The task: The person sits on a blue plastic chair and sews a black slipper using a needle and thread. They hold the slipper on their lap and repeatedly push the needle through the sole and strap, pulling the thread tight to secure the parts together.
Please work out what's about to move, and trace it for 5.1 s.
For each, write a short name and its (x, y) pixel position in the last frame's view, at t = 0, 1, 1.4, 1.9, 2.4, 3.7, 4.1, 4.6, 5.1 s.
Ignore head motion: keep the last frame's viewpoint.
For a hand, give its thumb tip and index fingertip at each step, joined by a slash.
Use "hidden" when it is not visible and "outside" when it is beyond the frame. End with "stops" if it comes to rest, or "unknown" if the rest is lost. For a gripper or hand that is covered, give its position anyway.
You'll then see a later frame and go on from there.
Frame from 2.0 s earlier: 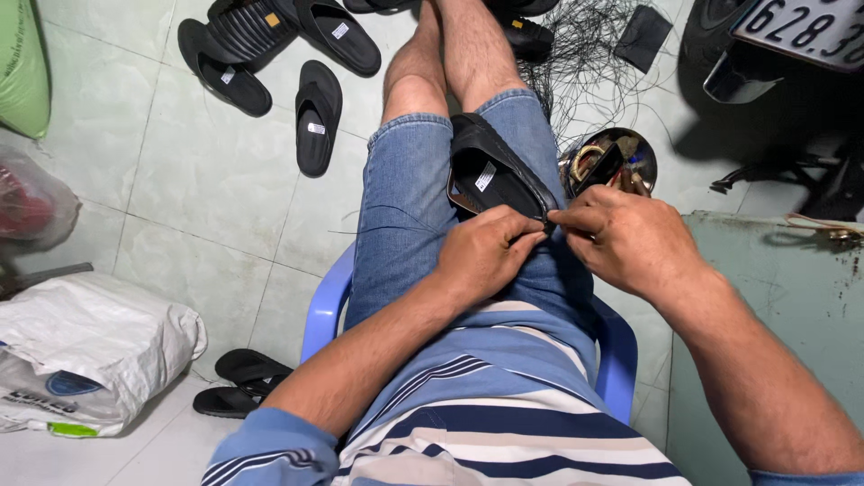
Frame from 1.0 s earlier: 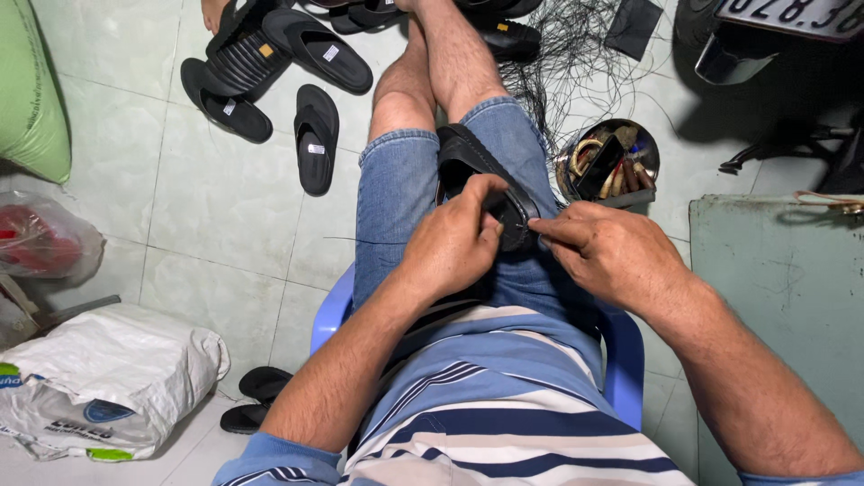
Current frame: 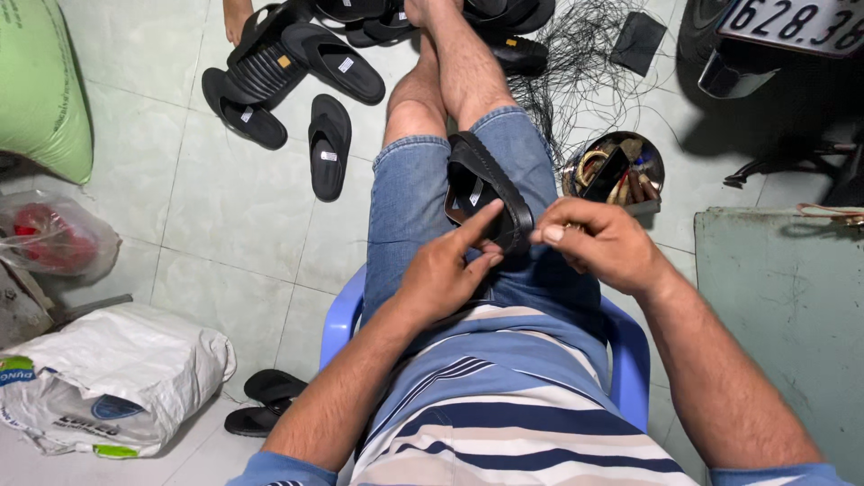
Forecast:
wooden-handled sewing awl: (564, 235) (563, 233) (559, 243) (538, 235) (530, 230) (528, 265) (537, 259) (542, 253) (543, 263)
left hand: (497, 260)/(499, 202) (471, 285)/(488, 296) (512, 264)/(493, 221) (499, 265)/(466, 200) (507, 258)/(480, 188) (494, 270)/(490, 260) (506, 262)/(508, 258) (513, 257)/(515, 252) (509, 265)/(516, 251)
right hand: (544, 231)/(535, 238) (535, 235)/(530, 230) (531, 247)/(525, 243) (515, 242)/(512, 221) (495, 239)/(501, 220) (528, 272)/(511, 260) (539, 270)/(522, 252) (534, 258)/(523, 245) (527, 266)/(516, 250)

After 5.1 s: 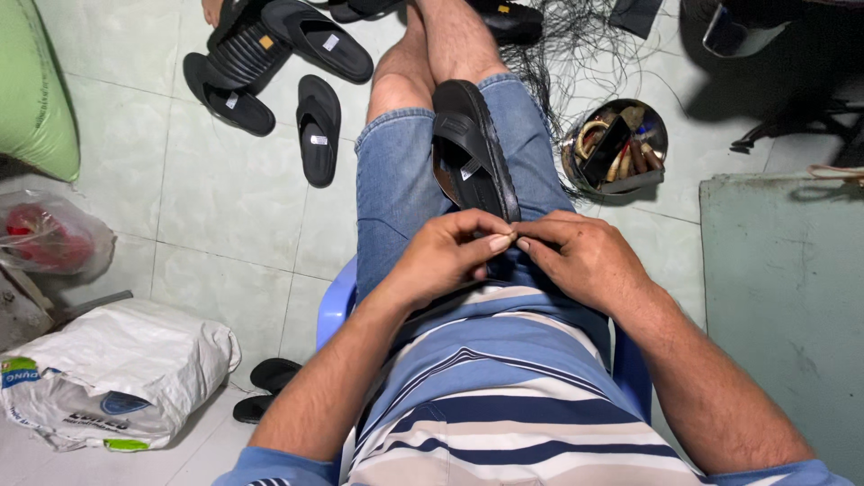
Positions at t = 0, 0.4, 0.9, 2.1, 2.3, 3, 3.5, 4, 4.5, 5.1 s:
black slipper with stitched sole: (474, 157) (472, 161) (470, 168) (469, 169) (469, 174) (469, 167) stops
wooden-handled sewing awl: (540, 240) (547, 237) (555, 233) (641, 212) (649, 190) (547, 234) (528, 220) (533, 234) (528, 235) (521, 243)
left hand: (503, 243)/(511, 229) (494, 244)/(521, 216) (476, 253)/(483, 209) (467, 234)/(476, 230) (467, 249)/(472, 236) (482, 238)/(486, 217) (448, 233)/(457, 240) (487, 255)/(486, 224) (502, 245)/(503, 239) (456, 270)/(452, 265)
right hand: (523, 244)/(511, 228) (542, 259)/(521, 240) (519, 240)/(518, 228) (649, 157)/(651, 167) (623, 174)/(633, 145) (519, 238)/(514, 233) (519, 224)/(503, 215) (529, 241)/(509, 230) (530, 246)/(525, 244) (514, 249)/(501, 237)

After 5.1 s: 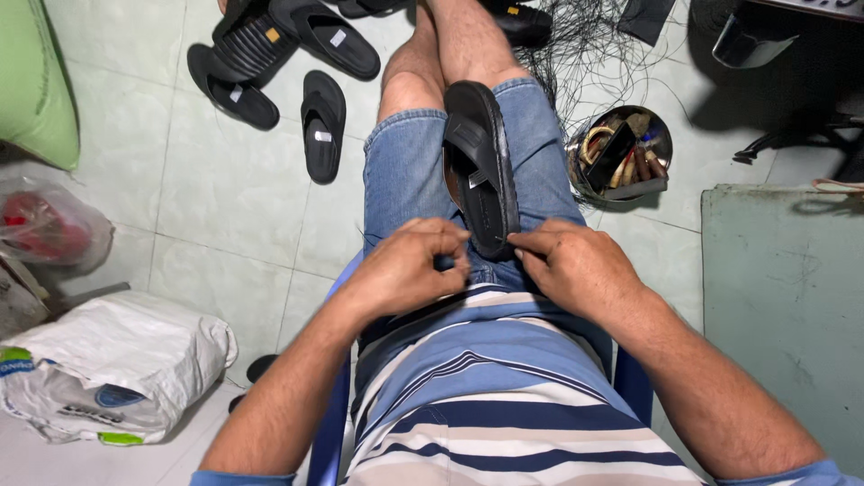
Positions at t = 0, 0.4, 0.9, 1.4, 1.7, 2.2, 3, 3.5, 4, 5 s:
wooden-handled sewing awl: (529, 248) (538, 254) (588, 239) (532, 256) (532, 254) (531, 254) (545, 249) (555, 246) (549, 246) (548, 236)
left hand: (464, 274)/(460, 269) (483, 250)/(486, 225) (479, 245)/(494, 221) (497, 263)/(494, 252) (502, 259)/(500, 255) (479, 266)/(480, 261) (497, 259)/(521, 228) (498, 262)/(510, 220) (510, 252)/(510, 239) (471, 237)/(481, 225)
right hand: (522, 254)/(509, 242) (529, 259)/(513, 247) (591, 249)/(568, 227) (535, 262)/(514, 248) (537, 268)/(516, 253) (525, 260)/(512, 248) (541, 270)/(517, 249) (525, 251)/(522, 242) (514, 256)/(513, 234) (510, 246)/(509, 235)

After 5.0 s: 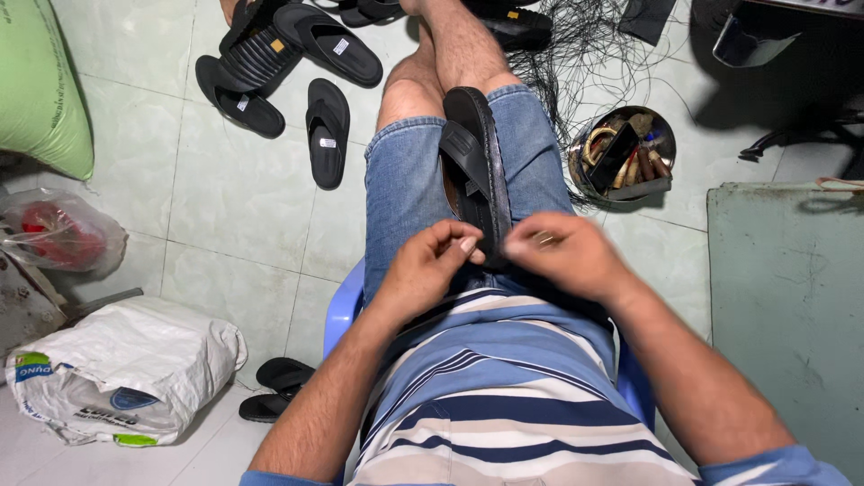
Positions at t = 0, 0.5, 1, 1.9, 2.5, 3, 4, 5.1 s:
wooden-handled sewing awl: (545, 240) (543, 254) (547, 254) (527, 250) (529, 251) (526, 254) (555, 246) (549, 243)
black sewing thread: hidden hidden hidden (371, 234) (401, 242) hidden hidden hidden
left hand: (469, 242)/(480, 231) (464, 289)/(476, 291) (486, 254)/(492, 235) (472, 267)/(466, 244) (504, 261)/(507, 254) (461, 275)/(460, 269) (486, 248)/(501, 225) (455, 269)/(459, 266)
right hand: (508, 251)/(508, 240) (518, 252)/(517, 243) (521, 258)/(511, 252) (527, 255)/(508, 246) (533, 257)/(523, 255) (523, 262)/(509, 252) (525, 255)/(519, 245) (536, 237)/(522, 205)

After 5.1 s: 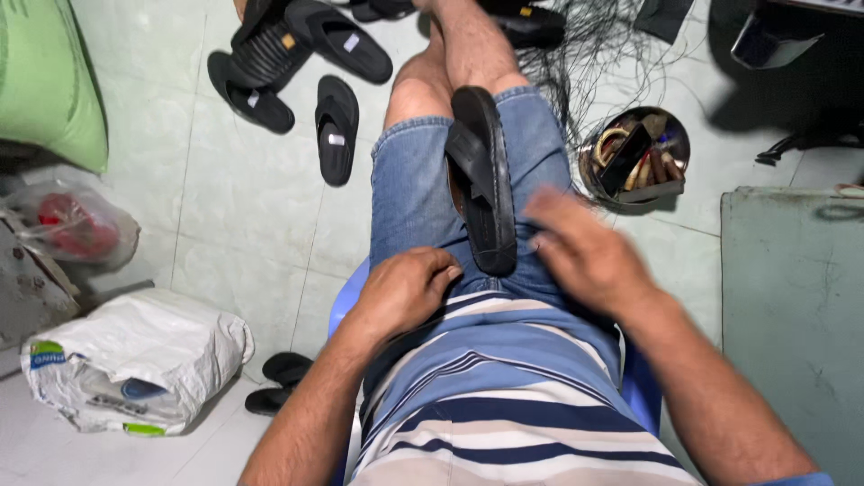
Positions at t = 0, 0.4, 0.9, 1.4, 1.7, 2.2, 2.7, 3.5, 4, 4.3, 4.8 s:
wooden-handled sewing awl: (553, 248) (551, 247) (554, 251) (538, 244) (530, 248) (531, 253) (536, 281) (538, 270) (536, 271) (539, 270) (590, 276)
black sewing thread: hidden hidden hidden (400, 251) (384, 250) (396, 253) (386, 263) hidden hidden (391, 275) (390, 274)
left hand: (457, 272)/(461, 269) (466, 236)/(464, 259) (479, 258)/(489, 229) (279, 208)/(272, 208) (492, 264)/(484, 241) (509, 260)/(510, 255) (499, 296)/(491, 291) (441, 305)/(435, 304) (494, 272)/(503, 262) (501, 277)/(503, 252) (487, 266)/(516, 242)
right hand: (540, 242)/(527, 209) (524, 250)/(519, 247) (523, 256)/(524, 258) (531, 255)/(516, 239) (523, 254)/(509, 243) (535, 262)/(525, 258) (531, 291)/(523, 278) (531, 276)/(520, 263) (524, 279)/(514, 263) (525, 276)/(513, 260) (555, 297)/(549, 243)

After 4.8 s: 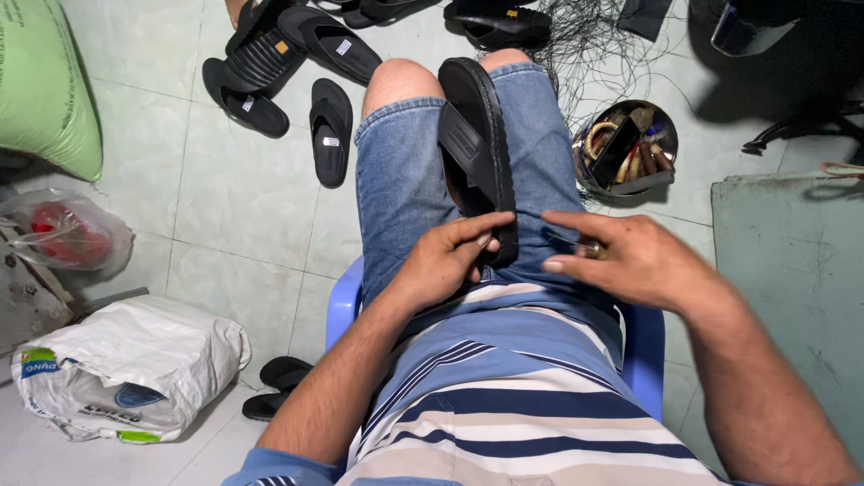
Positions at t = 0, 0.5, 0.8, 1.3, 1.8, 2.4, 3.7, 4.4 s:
wooden-handled sewing awl: (586, 247) (584, 241) (566, 250) (585, 208) (544, 236) (545, 243) (526, 241) (530, 241)
left hand: (484, 243)/(511, 218) (492, 270)/(491, 237) (486, 267)/(489, 234) (469, 229)/(477, 227) (463, 279)/(480, 285) (481, 245)/(487, 220) (503, 248)/(503, 244) (502, 247)/(505, 237)
right hand: (552, 269)/(543, 218) (547, 263)/(545, 233) (532, 265)/(534, 263) (546, 203)/(552, 206) (526, 237)/(522, 226) (523, 248)/(519, 240) (540, 249)/(517, 241) (522, 246)/(509, 241)

